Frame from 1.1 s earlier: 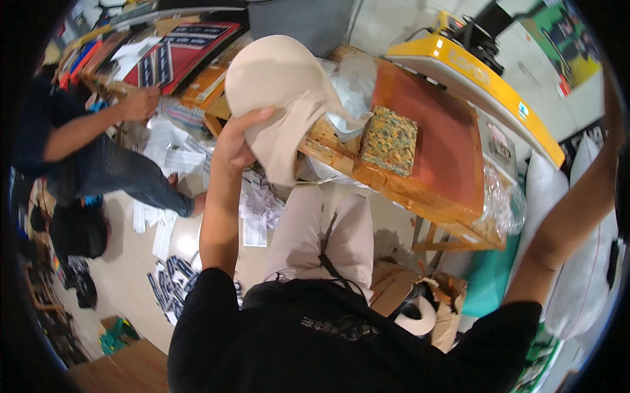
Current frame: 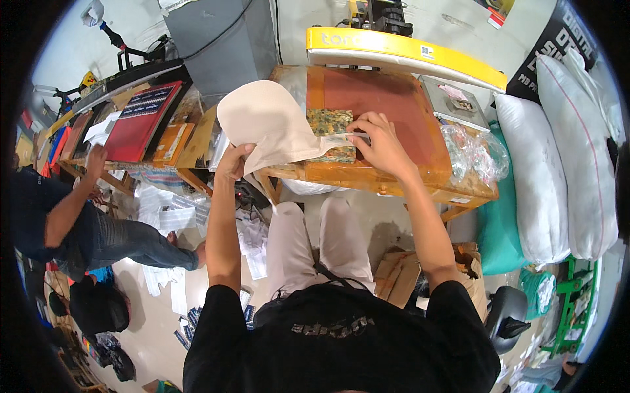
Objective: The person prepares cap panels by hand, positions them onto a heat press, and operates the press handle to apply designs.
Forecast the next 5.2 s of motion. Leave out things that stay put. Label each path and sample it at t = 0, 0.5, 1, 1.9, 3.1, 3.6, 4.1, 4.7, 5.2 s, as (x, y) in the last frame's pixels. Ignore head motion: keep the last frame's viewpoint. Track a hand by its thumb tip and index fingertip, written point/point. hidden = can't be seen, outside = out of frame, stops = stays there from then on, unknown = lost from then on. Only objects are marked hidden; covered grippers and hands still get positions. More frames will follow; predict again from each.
beige cap: (271, 128) (269, 131) (270, 134) (271, 134) (280, 127) (283, 142) (284, 134) (272, 129) (274, 143)
yellow heat press lid with handle: (406, 51) (406, 51) (406, 51) (406, 51) hidden hidden hidden (365, 115) (368, 115)
left hand: (251, 147)/(254, 128) (247, 151)/(249, 126) (249, 153)/(252, 126) (250, 152)/(253, 123) (252, 137)/(263, 107) (254, 147)/(266, 116) (255, 141)/(269, 112) (249, 141)/(253, 118) (300, 194)/(304, 169)
right hand: (354, 135)/(354, 126) (346, 141)/(344, 135) (348, 142)/(349, 139) (340, 159)/(341, 159) unknown

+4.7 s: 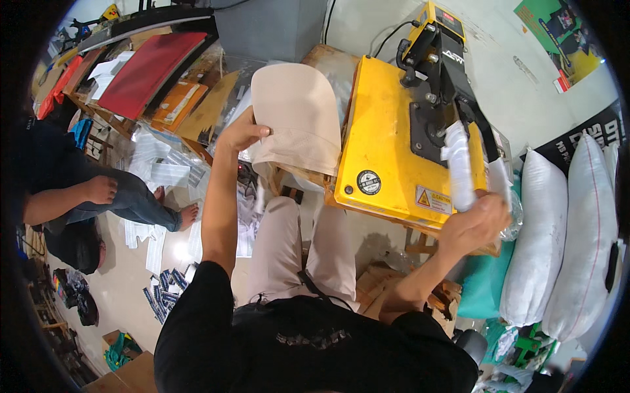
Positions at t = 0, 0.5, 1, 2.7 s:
beige cap: (297, 120) (300, 148) stops
left hand: (269, 133)/(279, 103) (328, 258)/(338, 221) outside (293, 242)/(276, 220)
right hand: (485, 199)/(474, 196) (469, 195)/(461, 196) (466, 192)/(464, 183) (477, 172)/(481, 168)

